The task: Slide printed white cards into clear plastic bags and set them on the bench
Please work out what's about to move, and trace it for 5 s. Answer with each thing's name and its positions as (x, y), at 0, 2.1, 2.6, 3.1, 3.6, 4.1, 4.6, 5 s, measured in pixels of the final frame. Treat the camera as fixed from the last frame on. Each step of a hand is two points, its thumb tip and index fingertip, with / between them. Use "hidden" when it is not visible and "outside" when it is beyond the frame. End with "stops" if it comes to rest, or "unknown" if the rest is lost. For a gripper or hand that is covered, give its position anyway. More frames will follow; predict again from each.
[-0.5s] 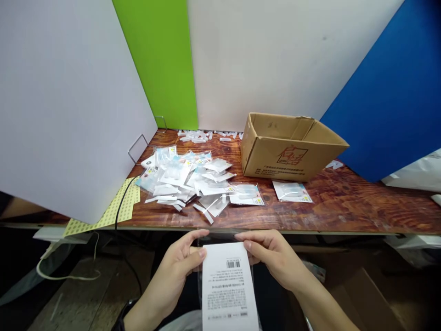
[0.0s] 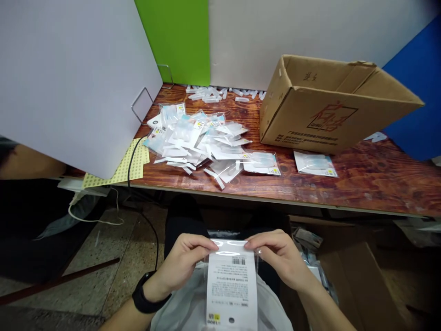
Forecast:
clear bag with printed card: (232, 287) outside (349, 167) stops
clear bag with printed card: (261, 163) (261, 163) (260, 161) (290, 176) (270, 209) (255, 214) (262, 196) (267, 187)
white adhesive backing strip: hidden hidden hidden hidden (289, 156) (283, 164) (270, 184) (277, 174)
right hand: (254, 245)/(245, 250) outside (275, 171)/(275, 155) (293, 177)/(286, 170) (289, 195)/(317, 166) (281, 199)/(280, 182) (292, 197)/(277, 187) (285, 184)/(270, 182)

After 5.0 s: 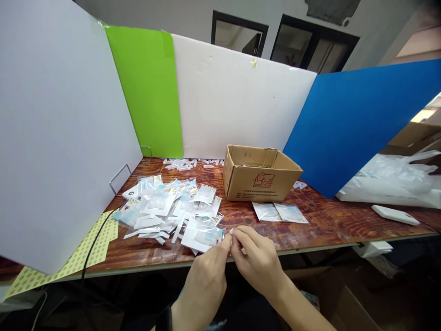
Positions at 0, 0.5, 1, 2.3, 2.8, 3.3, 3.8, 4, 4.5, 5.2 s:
clear bag with printed card: (230, 245) (206, 260) (182, 276) outside outside outside outside (253, 306) (288, 210) (280, 211)
clear bag with printed card: (202, 235) (202, 235) (202, 235) (202, 235) (202, 235) (202, 235) (202, 235) (202, 235) (202, 235) (221, 239)
white adhesive backing strip: (232, 233) (271, 149) hidden hidden hidden hidden hidden hidden hidden hidden
right hand: (236, 241)/(227, 241) (280, 138)/(275, 140) (260, 146)/(256, 147) outside outside outside/(233, 327) outside/(237, 326) (280, 296)/(277, 283) (268, 223)/(262, 219) (238, 253)/(244, 221)

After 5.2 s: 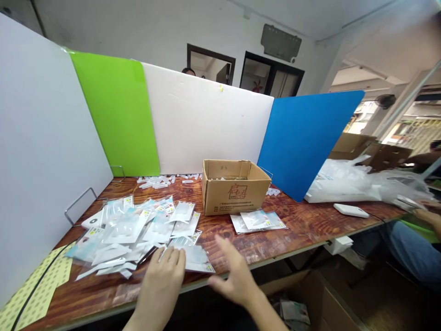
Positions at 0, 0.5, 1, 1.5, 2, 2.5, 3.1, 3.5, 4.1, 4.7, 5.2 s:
clear bag with printed card: (193, 257) (212, 271) (192, 287) (183, 283) (177, 277) (172, 292) (158, 294) (171, 295) outside outside outside
white adhesive backing strip: hidden (212, 227) (206, 236) (196, 233) (181, 249) (204, 229) hidden hidden hidden hidden hidden
left hand: (176, 260)/(186, 251) (205, 246)/(213, 245) (190, 251)/(194, 247) (174, 256)/(184, 248) (179, 269)/(187, 244) (168, 259)/(169, 249) (152, 262)/(152, 255) (164, 260)/(167, 252) outside outside outside
right hand: (212, 269)/(217, 233) (224, 265)/(229, 236) (202, 272)/(199, 256) (199, 266)/(196, 246) (188, 253)/(177, 251) (219, 205)/(215, 211) (222, 164)/(221, 166) (191, 258)/(185, 262) outside outside outside

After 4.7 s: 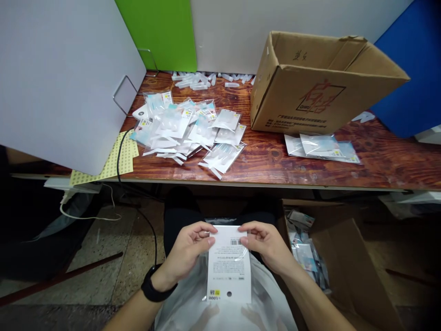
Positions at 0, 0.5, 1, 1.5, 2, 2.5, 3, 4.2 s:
clear bag with printed card: (229, 265) (234, 259) (251, 248) (323, 140) (316, 140) stops
clear bag with printed card: (223, 157) (223, 157) (223, 157) (226, 157) (246, 172) (244, 193) (235, 198) (213, 173)
white adhesive backing strip: hidden hidden hidden hidden hidden (266, 145) (253, 150) (340, 41)
left hand: (217, 239)/(216, 234) (231, 232)/(220, 215) (225, 229)/(232, 217) (208, 165)/(218, 158) (234, 159)/(242, 151) (246, 162)/(254, 160) (232, 163)/(236, 157) (202, 150)/(198, 149)
right hand: (241, 240)/(238, 232) (233, 233)/(242, 229) (268, 236)/(258, 221) (301, 153)/(288, 148) (247, 186)/(246, 163) (256, 183)/(269, 152) (257, 179)/(254, 161) (383, 21)/(356, 32)

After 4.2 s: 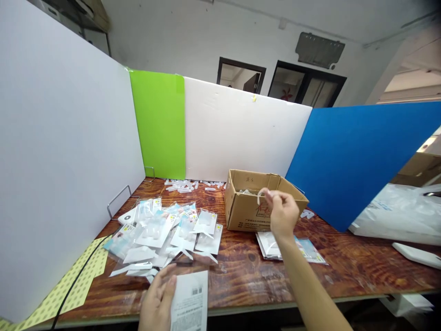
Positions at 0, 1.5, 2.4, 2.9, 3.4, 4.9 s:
clear bag with printed card: (189, 302) outside outside outside (306, 234) (243, 252)
clear bag with printed card: (209, 241) (209, 241) (209, 241) (209, 241) (209, 241) (198, 329)
left hand: (181, 273)/(177, 265) outside outside outside (179, 284)/(190, 257) (198, 271)/(203, 267)
right hand: (273, 193)/(266, 192) outside outside outside (300, 271)/(297, 251) (213, 300)/(211, 287)

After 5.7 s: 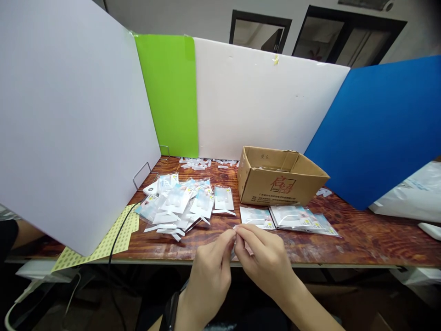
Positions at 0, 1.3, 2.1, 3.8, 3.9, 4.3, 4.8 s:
clear bag with printed card: (234, 249) outside outside hidden hidden hidden hidden
clear bag with printed card: (223, 200) (223, 200) (223, 200) (227, 193) (228, 199) (232, 252) (223, 257)
left hand: (232, 245)/(242, 230) (219, 301)/(220, 281) outside unknown
right hand: (242, 237)/(233, 238) (252, 303)/(240, 296) outside (234, 196)/(231, 192) (240, 192)/(236, 190) (240, 219)/(237, 222) (237, 232)/(229, 232)

